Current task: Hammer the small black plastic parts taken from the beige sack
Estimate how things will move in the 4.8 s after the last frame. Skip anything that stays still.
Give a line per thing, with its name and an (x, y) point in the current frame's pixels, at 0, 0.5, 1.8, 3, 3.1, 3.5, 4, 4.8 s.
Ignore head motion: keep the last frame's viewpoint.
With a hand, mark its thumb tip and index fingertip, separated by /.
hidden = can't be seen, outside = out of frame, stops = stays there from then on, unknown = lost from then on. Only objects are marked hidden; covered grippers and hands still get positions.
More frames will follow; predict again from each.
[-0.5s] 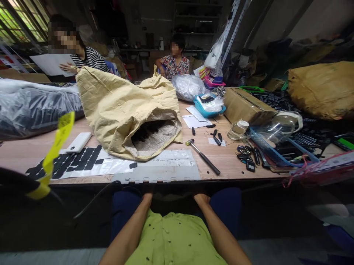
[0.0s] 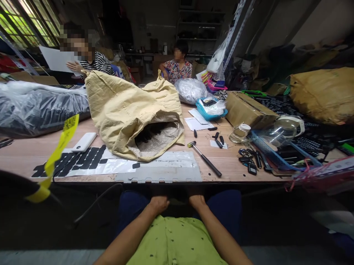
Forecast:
small hammer with black handle: (204, 158) (204, 158) (203, 160) (186, 168) (186, 168) (194, 164) (202, 158) (201, 158)
small black plastic part: hidden hidden (161, 146) (175, 160) (174, 160) (177, 160) (176, 162) hidden
left hand: (167, 201)/(168, 194) (169, 216)/(171, 212) (162, 147)/(161, 143) (176, 163)/(176, 160) (176, 163)/(177, 160) (175, 162)/(177, 160) (175, 165)/(178, 165) (179, 213)/(180, 211)
right hand: (189, 195)/(183, 185) (190, 199)/(190, 201) (203, 164)/(203, 159) (191, 174)/(185, 165) (192, 174)/(186, 165) (198, 170)/(192, 161) (200, 158)/(197, 152) (200, 159)/(197, 152)

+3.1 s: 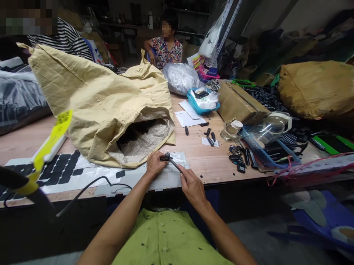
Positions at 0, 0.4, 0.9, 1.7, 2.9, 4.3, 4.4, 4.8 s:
small hammer with black handle: (178, 168) (186, 162) (193, 154) stops
left hand: (166, 161)/(167, 158) (166, 161)/(167, 159) (166, 166)/(168, 165) (171, 210)/(171, 207) (140, 136)/(138, 128) (165, 161)/(166, 159) stops
right hand: (183, 174)/(177, 165) (189, 168)/(183, 159) (191, 155)/(188, 148) (191, 155)/(188, 148) (190, 156)/(187, 149) (191, 156)/(188, 148) (191, 155)/(188, 149) (181, 153)/(183, 141)

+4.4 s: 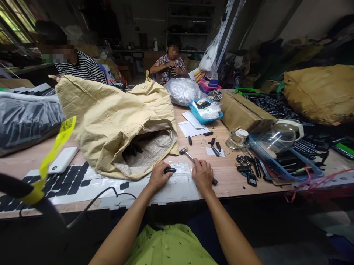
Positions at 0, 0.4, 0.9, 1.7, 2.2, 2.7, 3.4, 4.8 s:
small hammer with black handle: (197, 164) (198, 166) (199, 167) (197, 164) (195, 168) (182, 181) (191, 172) (201, 176)
small black plastic part: (170, 170) (171, 170) (168, 169) (171, 170) (171, 170) (170, 170) (172, 170) (179, 218)
left hand: (170, 172)/(171, 170) (171, 172)/(171, 170) (170, 172)/(172, 170) (169, 172)/(171, 169) (170, 171)/(171, 169) (169, 172)/(173, 170) (169, 172)/(172, 170) (185, 226)/(186, 220)
right hand: (196, 166)/(192, 159) (185, 164)/(186, 152) (180, 161)/(176, 146) (197, 168)/(197, 163) (194, 173)/(190, 171) (181, 184)/(176, 177) (190, 175)/(186, 167) (197, 170)/(194, 163)

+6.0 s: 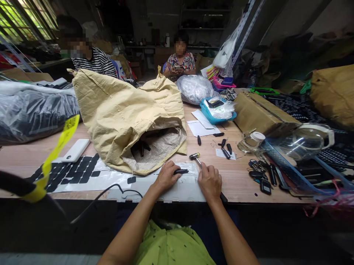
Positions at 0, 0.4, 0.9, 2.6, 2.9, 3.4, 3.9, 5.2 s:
small hammer with black handle: (207, 176) (205, 169) (189, 181) (208, 173) stops
left hand: (180, 174)/(181, 171) (175, 170)/(177, 168) (176, 170)/(177, 169) (181, 225)/(178, 215) (162, 157)/(161, 157) (176, 169)/(178, 168) (140, 154)/(139, 152) (198, 146)/(200, 144)
right hand: (203, 170)/(201, 164) (205, 169)/(201, 161) (190, 184)/(183, 172) (204, 167)/(200, 159) (204, 168)/(201, 160) (204, 168)/(201, 160) (204, 168)/(201, 160) (200, 166)/(198, 159)

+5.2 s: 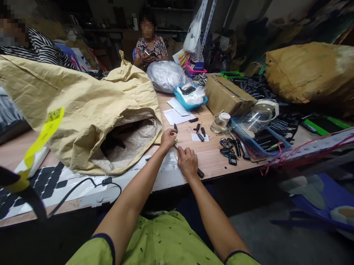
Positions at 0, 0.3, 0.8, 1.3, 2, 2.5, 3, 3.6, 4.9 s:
small hammer with black handle: (187, 158) (185, 158) (187, 156) (169, 167) (176, 160) (188, 160) (188, 159) (188, 161) (172, 168)
small black plastic part: (149, 159) (155, 157) (154, 158) (153, 160) (154, 160) (169, 188) hidden hidden hidden
left hand: (176, 135)/(178, 132) (154, 153)/(155, 149) (156, 160)/(156, 156) (158, 160)/(159, 159) (159, 160)/(159, 161) (169, 187)/(170, 184) unknown
right hand: (181, 154)/(179, 147) (181, 154)/(179, 148) (183, 153)/(180, 146) (169, 169)/(162, 161) (178, 162)/(172, 154) (184, 155)/(180, 149) (184, 155)/(180, 149) (183, 156)/(180, 150) (173, 169)/(167, 161)

